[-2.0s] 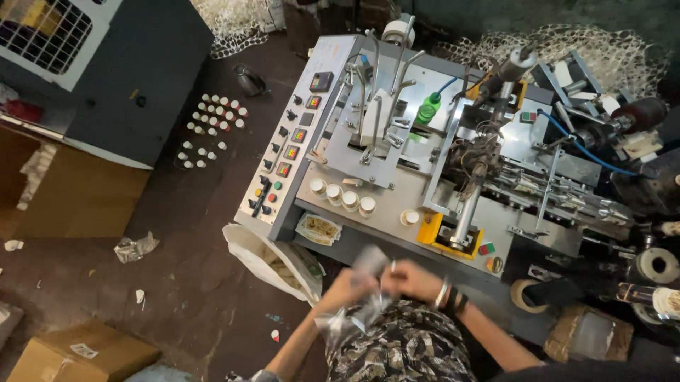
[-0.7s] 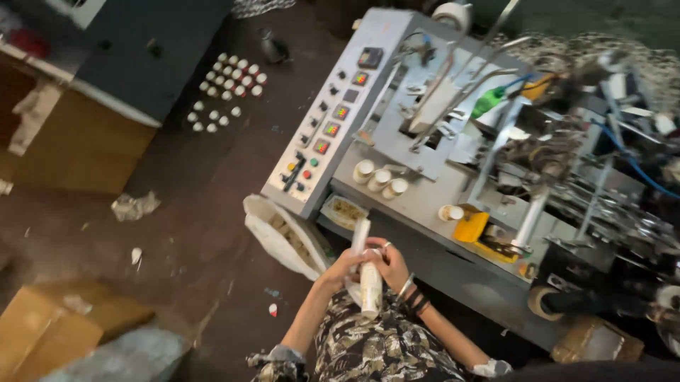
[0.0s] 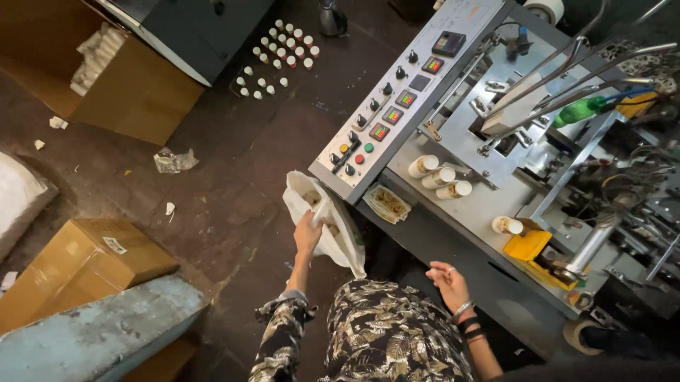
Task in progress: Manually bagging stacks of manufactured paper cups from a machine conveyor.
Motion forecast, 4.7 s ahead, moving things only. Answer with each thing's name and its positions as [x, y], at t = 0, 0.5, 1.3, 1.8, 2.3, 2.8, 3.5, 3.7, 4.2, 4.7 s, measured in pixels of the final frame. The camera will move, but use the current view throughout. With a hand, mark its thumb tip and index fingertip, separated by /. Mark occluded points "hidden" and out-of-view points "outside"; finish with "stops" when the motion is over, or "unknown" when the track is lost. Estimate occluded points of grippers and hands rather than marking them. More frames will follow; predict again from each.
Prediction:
bundle of clear plastic sleeves: [317, 219] [382, 238] [430, 249] [405, 241] [410, 239] [429, 254] [410, 202] [405, 221] [389, 236] [345, 219]
stack of paper cups: [455, 190] [455, 190] [455, 190] [455, 190] [455, 190] [455, 190] [448, 216] [412, 247] [382, 278] hidden
clear plastic sleeve: hidden hidden hidden [437, 265] [429, 265] [417, 281] [442, 224] [412, 244] [383, 271] hidden
left hand: [323, 217]/[317, 214] [370, 244]/[375, 221] [428, 264]/[428, 244] [418, 245]/[419, 250] [428, 249]/[427, 254] [429, 278]/[432, 275] [430, 206]/[430, 206] [418, 231]/[420, 235] [396, 253]/[397, 253] [350, 231]/[341, 228]
right hand: [434, 270]/[432, 263] [403, 260]/[403, 248] [438, 252]/[436, 250] [449, 251]/[439, 256] [451, 252]/[445, 249] [428, 271]/[424, 279] [451, 202]/[456, 194] [434, 225]/[432, 228] [425, 231]/[414, 232] [404, 247]/[402, 242]

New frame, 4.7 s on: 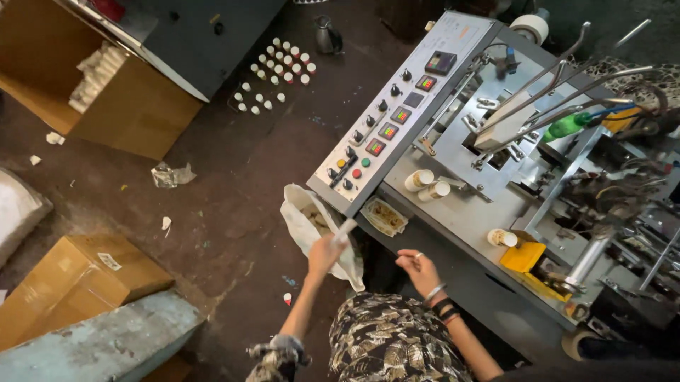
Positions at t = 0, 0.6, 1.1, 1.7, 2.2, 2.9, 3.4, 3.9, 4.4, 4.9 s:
bundle of clear plastic sleeves: [342, 232] [365, 248] [392, 247] [408, 253] [400, 248] [408, 217] [398, 236] [388, 249] [348, 237] [321, 219]
stack of paper cups: [435, 191] [435, 191] [435, 191] [435, 191] [435, 191] [435, 191] [406, 250] [378, 286] hidden hidden
clear plastic sleeve: hidden hidden [418, 264] [413, 265] [411, 270] [437, 211] [406, 249] [381, 281] hidden hidden
left hand: [347, 244]/[339, 241] [355, 255]/[356, 241] [411, 264]/[406, 265] [422, 258]/[426, 260] [414, 255]/[416, 263] [429, 206]/[432, 208] [410, 233]/[414, 234] [394, 266]/[395, 266] [348, 244]/[339, 239] [325, 233]/[316, 217]
right hand: [402, 259]/[399, 254] [416, 279]/[411, 273] [418, 262]/[421, 273] [425, 254]/[414, 248] [436, 259]/[430, 270] [457, 202]/[456, 194] [425, 233]/[425, 233] [427, 244]/[414, 247] [405, 269]/[404, 260] [435, 291]/[433, 287]

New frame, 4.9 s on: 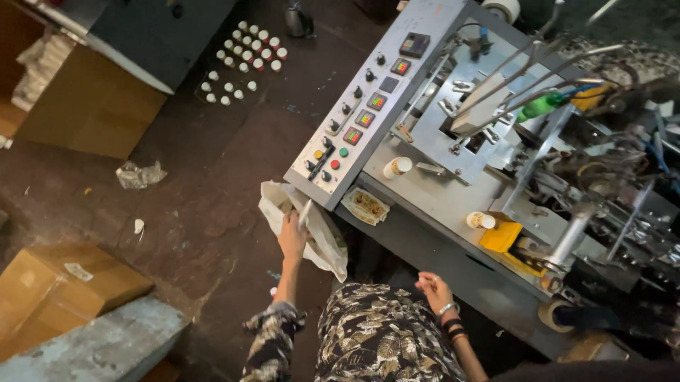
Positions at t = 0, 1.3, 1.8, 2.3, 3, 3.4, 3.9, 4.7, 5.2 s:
bundle of clear plastic sleeves: [304, 215] hidden hidden [352, 224] [396, 218] [449, 291] [403, 263] [356, 240] [367, 238]
long stack of paper cups: hidden outside outside outside [484, 267] [496, 271] [424, 248] [368, 249] [378, 244]
right hand: [422, 279]/[420, 275] [601, 350]/[598, 354] outside outside [536, 299]/[561, 269] [562, 245]/[551, 225] [438, 238]/[428, 222] [403, 179]/[424, 163] [414, 171]/[431, 152]

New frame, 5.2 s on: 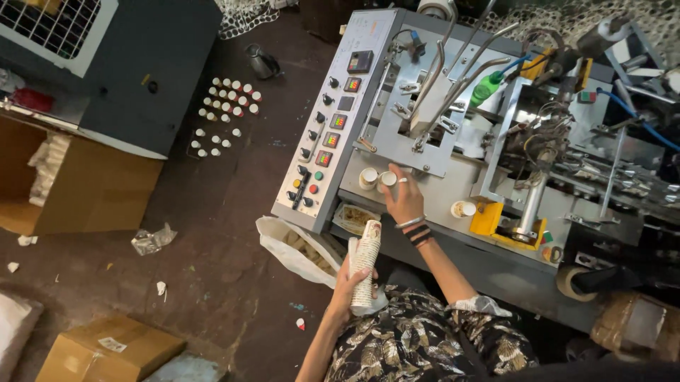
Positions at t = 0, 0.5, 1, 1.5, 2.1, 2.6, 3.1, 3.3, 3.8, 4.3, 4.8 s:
bundle of clear plastic sleeves: [353, 260] [353, 262] [367, 275] [362, 283] [363, 289] [370, 263] [375, 258] [391, 274] [374, 294] [374, 276] [383, 267]
long stack of paper cups: [365, 263] [366, 259] [397, 245] [364, 259] [363, 260] [474, 219] hidden hidden hidden hidden hidden
stack of paper cups: hidden hidden hidden [421, 203] [406, 192] stops
clear plastic sleeve: hidden hidden hidden hidden hidden hidden hidden hidden hidden [423, 267] [404, 276]
left hand: [368, 269]/[362, 243] [364, 266]/[364, 242] [368, 256]/[382, 256] [356, 252]/[368, 255] [350, 253]/[369, 259] [358, 245]/[384, 243] [370, 264]/[373, 261] [388, 281]/[388, 276] [383, 299]/[389, 283] [388, 292]/[386, 279] [398, 264]/[405, 266]
right hand: [384, 186]/[394, 165] [405, 196]/[417, 175] [417, 234]/[422, 221] [404, 211]/[419, 202] [396, 234]/[401, 216] [454, 216]/[472, 206] [441, 243]/[443, 239] [402, 258]/[404, 246] [393, 267]/[390, 262] [459, 260]/[451, 252] [417, 254]/[410, 249]

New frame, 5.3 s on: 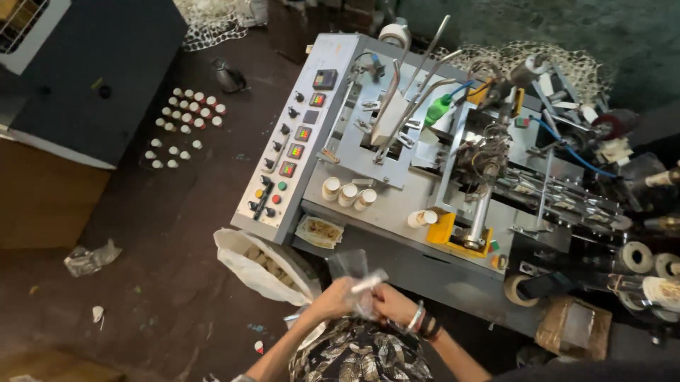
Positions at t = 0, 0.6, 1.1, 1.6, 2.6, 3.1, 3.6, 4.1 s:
bundle of clear plastic sleeves: [356, 278] [343, 231] [345, 260] [320, 282] [313, 295] [329, 277] [333, 270] [339, 277]
stack of paper cups: [364, 199] [362, 210] [332, 324] [322, 325] hidden hidden hidden hidden
clear plastic sleeve: [367, 297] [365, 207] [336, 320] [324, 321] hidden hidden hidden hidden
clear plastic sleeve: hidden hidden hidden hidden hidden [347, 274] [349, 272] [353, 292]
left hand: [367, 299]/[367, 295] [349, 213]/[351, 214] [356, 273]/[359, 273] [332, 294]/[335, 278] [323, 292]/[313, 261] [341, 271]/[342, 274] [351, 268]/[351, 273] [349, 278]/[354, 281]
right hand: [367, 295]/[363, 298] [374, 204]/[369, 195] [353, 283]/[343, 291] [329, 289]/[328, 279] [334, 284]/[333, 280] [353, 271]/[352, 266] [358, 256]/[351, 251] [355, 282]/[352, 286]

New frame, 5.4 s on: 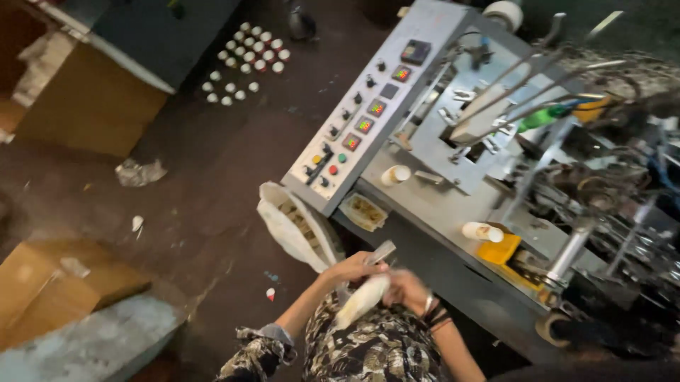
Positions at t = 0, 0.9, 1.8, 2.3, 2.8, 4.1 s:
bundle of clear plastic sleeves: [377, 256] [294, 240] [347, 249] [355, 238] [384, 252] [373, 227]
short stack of paper cups: [481, 231] [481, 231] [481, 231] [481, 231] [481, 231] [467, 221]
left hand: [385, 269]/[386, 264] [301, 239]/[298, 232] [355, 255]/[350, 256] [360, 249]/[356, 246] [388, 257]/[384, 253] [387, 236]/[392, 242]
right hand: [391, 267]/[384, 263] [411, 282]/[411, 277] [469, 352]/[458, 342] [616, 317]/[656, 329] unknown

